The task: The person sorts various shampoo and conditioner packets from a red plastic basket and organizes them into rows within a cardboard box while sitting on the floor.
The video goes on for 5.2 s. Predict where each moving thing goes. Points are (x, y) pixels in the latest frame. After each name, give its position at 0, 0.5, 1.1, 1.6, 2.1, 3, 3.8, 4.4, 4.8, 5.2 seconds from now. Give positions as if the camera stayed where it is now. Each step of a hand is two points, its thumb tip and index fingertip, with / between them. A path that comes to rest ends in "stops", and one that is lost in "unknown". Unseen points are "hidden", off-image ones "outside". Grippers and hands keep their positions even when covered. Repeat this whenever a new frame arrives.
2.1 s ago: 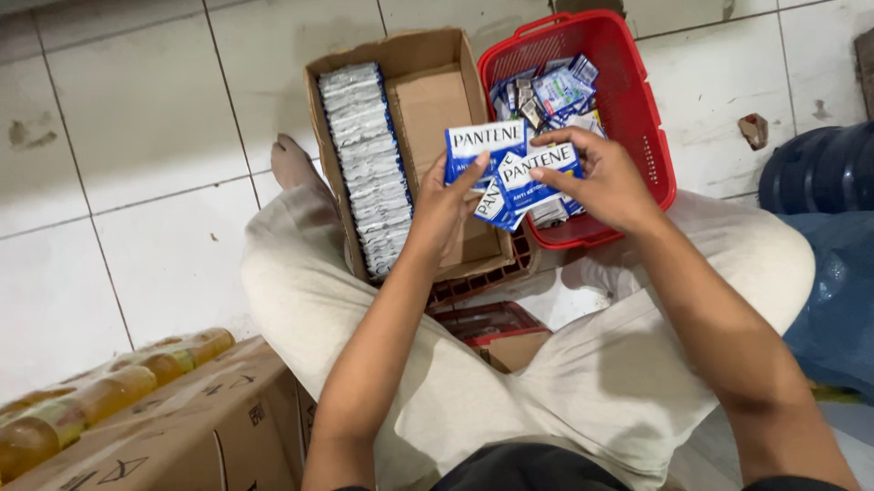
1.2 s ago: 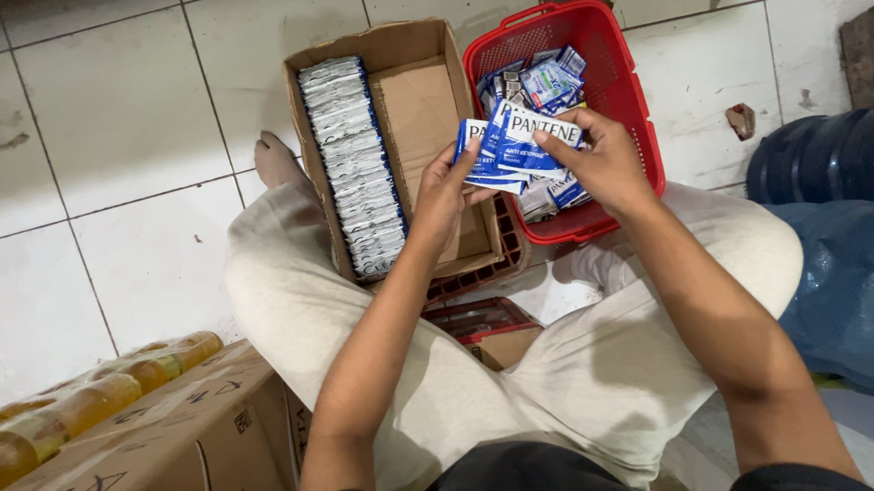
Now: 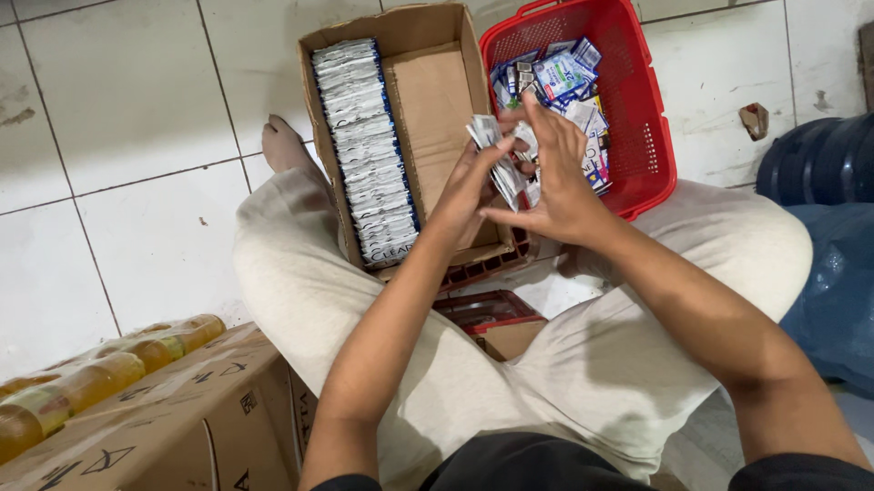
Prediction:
stack of blue and white Pantene sachets: (497, 161) (512, 187) (489, 168) (496, 163) (499, 163) (488, 159) (482, 161) (490, 172) (511, 186) (493, 170)
blue and white Pantene sachet: hidden hidden (603, 170) (563, 189) (592, 133) hidden hidden hidden hidden hidden
blue and white Pantene sachet: hidden hidden hidden hidden hidden (575, 174) (531, 194) (568, 178) (570, 190) (542, 159)
black and white Pantene sachet: hidden hidden (574, 145) (574, 145) (574, 145) hidden hidden hidden (557, 232) (562, 144)
left hand: (502, 147)/(512, 128) (520, 163)/(524, 149) (493, 133)/(508, 135) (508, 134)/(526, 127) (511, 127)/(529, 121) (513, 135)/(501, 109) (484, 123)/(496, 122) (505, 148)/(509, 118) (530, 154)/(537, 143) (528, 157)/(510, 114)
right hand: (486, 215)/(534, 99) (492, 239)/(517, 117) (607, 111)/(608, 93) (575, 174)/(568, 162) (599, 143)/(591, 137) (586, 131)/(568, 129) (543, 200)/(546, 171) (604, 172)/(593, 158) (613, 204)/(580, 195) (575, 165)/(578, 106)

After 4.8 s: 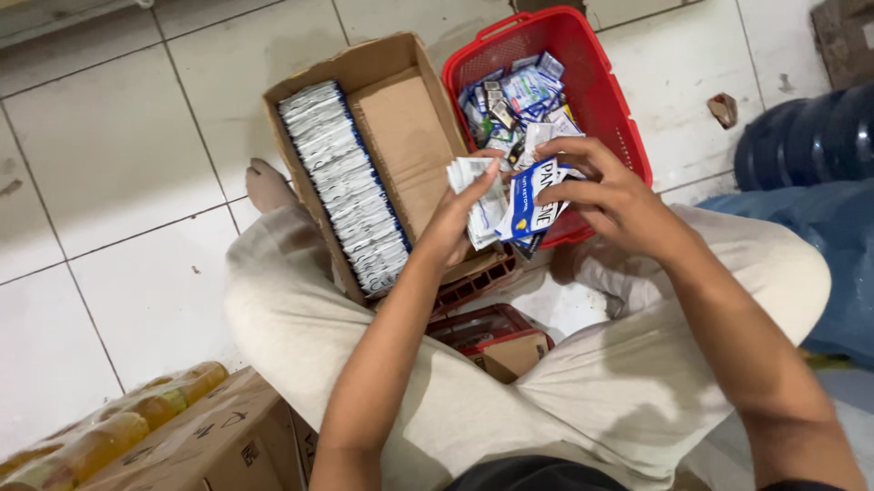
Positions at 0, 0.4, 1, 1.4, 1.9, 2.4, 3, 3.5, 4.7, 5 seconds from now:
stack of blue and white Pantene sachets: (479, 200) (458, 188) (463, 186) (476, 186) (466, 191) (455, 183) (453, 179) (472, 189) (490, 189) (487, 189)
blue and white Pantene sachet: (534, 198) (504, 170) (483, 166) (493, 161) hidden hidden hidden hidden hidden hidden
black and white Pantene sachet: (529, 240) (522, 153) (506, 170) (514, 172) (564, 117) (512, 92) stops
blue and white Pantene sachet: hidden hidden hidden hidden hidden hidden hidden (548, 176) (601, 143) (611, 137)
left hand: (492, 167)/(499, 155) (490, 171)/(468, 131) (489, 168)/(468, 125) (501, 165)/(481, 124) (466, 174)/(470, 127) (469, 162)/(467, 130) (468, 156)/(465, 126) (486, 165)/(480, 133) (504, 167)/(498, 135) (498, 160)/(494, 128)
right hand: (577, 206)/(542, 203) (536, 172)/(528, 116) (506, 201)/(502, 158) (527, 178)/(513, 163) (607, 108)/(576, 123) (543, 192)/(523, 170) (533, 196)/(526, 178) (552, 191)/(553, 172) (596, 130)/(592, 107) (612, 111)/(604, 99)

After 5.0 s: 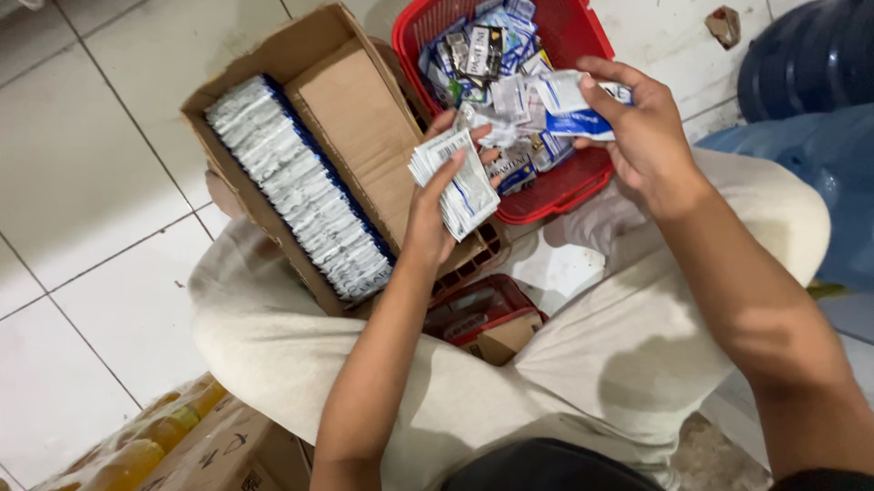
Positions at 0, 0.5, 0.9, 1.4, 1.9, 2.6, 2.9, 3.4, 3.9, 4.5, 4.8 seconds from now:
stack of blue and white Pantene sachets: (455, 183) (425, 181) (339, 191) (309, 205) (364, 197) (444, 221) (458, 216) (466, 244) (464, 221) (429, 200) (424, 197)
blue and white Pantene sachet: (584, 109) (481, 190) (417, 157) (380, 140) hidden hidden hidden hidden hidden hidden hidden
left hand: (461, 151)/(456, 112) (437, 155)/(424, 111) (321, 167)/(310, 133) (271, 178)/(276, 144) (331, 161)/(352, 123) (386, 165)/(469, 158) (425, 175)/(462, 169) (411, 176)/(490, 191) (479, 215)/(489, 188) (443, 204)/(457, 161) (442, 197)/(456, 156)
right hand: (582, 80)/(574, 66) (453, 177)/(440, 146) (405, 137)/(397, 103) (392, 128)/(386, 111) (406, 263)/(364, 149) (451, 275)/(424, 151) (464, 270)/(454, 150) (475, 288)/(445, 185) (497, 277)/(509, 137) (509, 175)/(507, 145) (513, 181)/(493, 148)

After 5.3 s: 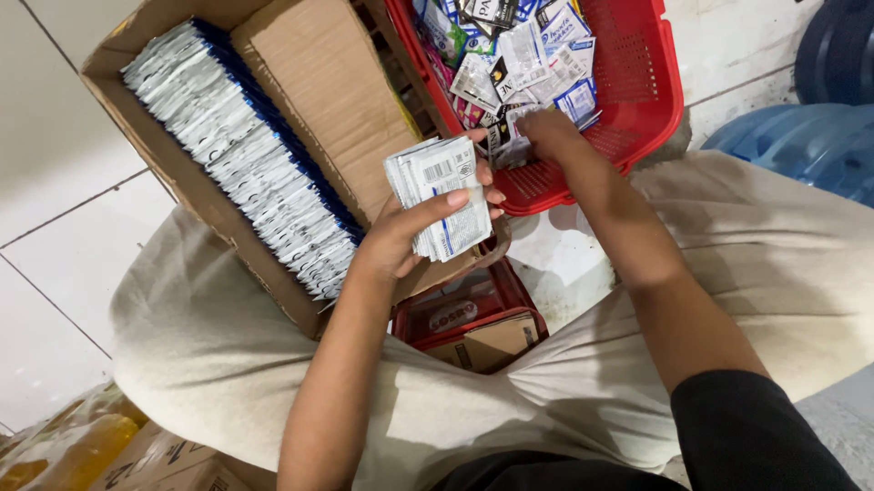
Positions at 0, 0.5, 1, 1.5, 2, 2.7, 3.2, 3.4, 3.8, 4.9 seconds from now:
stack of blue and white Pantene sachets: (440, 196) (454, 200) (465, 196) (445, 191) (423, 175) (459, 198) (444, 176) (433, 175) (422, 171) (468, 207)
blue and white Pantene sachet: hidden (558, 58) (623, 79) (458, 171) (512, 155) (490, 198) (500, 137) (489, 128) (454, 168) hidden
left hand: (465, 197)/(478, 134) (477, 193)/(490, 137) (483, 180)/(495, 130) (413, 158)/(466, 113) (413, 150)/(445, 108) (455, 169)/(509, 153) (431, 147)/(471, 121) (420, 148)/(455, 110) (419, 161)/(429, 98) (462, 169)/(488, 141)
right hand: (533, 150)/(524, 134) (569, 62)/(572, 42) (654, 106)/(638, 79) (494, 199)/(474, 169) (555, 149)/(538, 117) (487, 177)/(461, 138) (536, 100)/(533, 70) (530, 108)/(533, 96) (486, 212)/(503, 96) (471, 285)/(450, 145)

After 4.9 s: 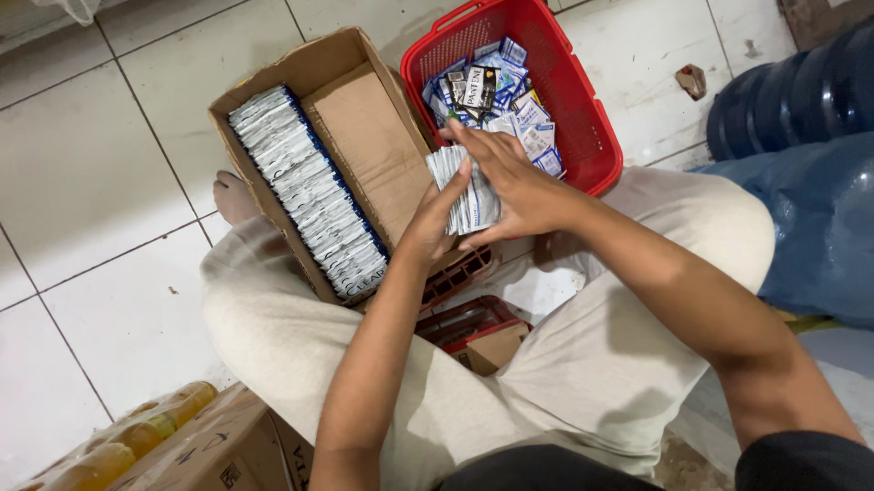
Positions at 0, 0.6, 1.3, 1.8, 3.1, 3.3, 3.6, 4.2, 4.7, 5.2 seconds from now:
stack of blue and white Pantene sachets: (464, 190) (457, 182) (449, 181) (446, 174) (440, 180) (446, 187) (469, 186) (477, 194) (454, 182) (447, 182)
blue and white Pantene sachet: hidden (475, 133) (475, 133) (475, 133) (496, 140) (523, 105) (564, 98) hidden hidden hidden
left hand: (460, 165)/(477, 156) (463, 169)/(474, 154) (462, 183)/(472, 152) (459, 172)/(468, 148) (432, 165)/(465, 152) (432, 159)/(473, 159) (458, 154)/(493, 151) (485, 177)/(497, 161) (461, 159)/(479, 149) (455, 161)/(466, 148)
right hand: (466, 249)/(456, 124) (515, 183)/(525, 66) (528, 171)/(550, 147) (522, 153)/(533, 152) (502, 145)/(509, 131) (531, 120)/(531, 114) (580, 122)/(567, 112) (484, 249)/(508, 120) (532, 143)/(577, 48) (509, 174)/(528, 146)

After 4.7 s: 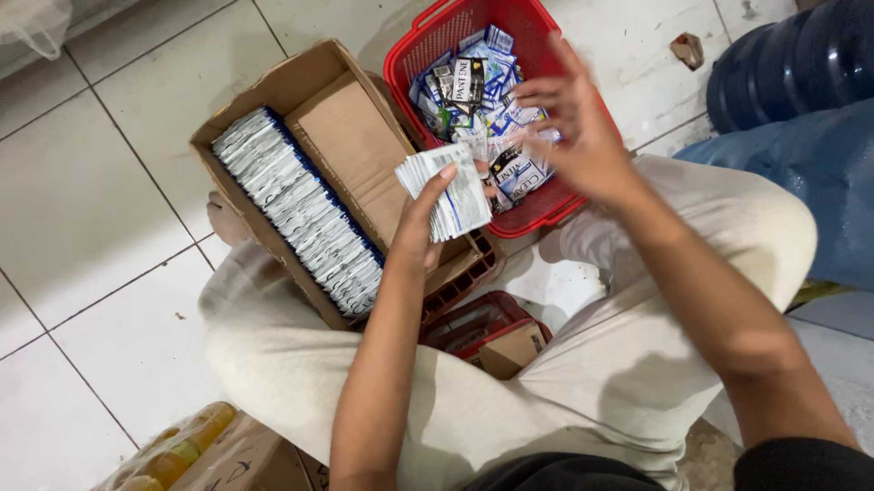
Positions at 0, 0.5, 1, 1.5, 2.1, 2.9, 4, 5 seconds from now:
left hand: (450, 169)/(468, 154) (444, 171)/(455, 152) (444, 158)/(461, 132) (440, 158)/(455, 131) (443, 161)/(457, 132) (431, 157)/(454, 132) (431, 154)/(458, 134) (426, 160)/(454, 137)
right hand: (521, 146)/(560, 42) (506, 165)/(522, 135) (442, 104)/(445, 70) (467, 141)/(463, 116) (468, 122)/(459, 95) (482, 162)/(489, 133) (497, 102)/(506, 70) (530, 122)/(534, 105)

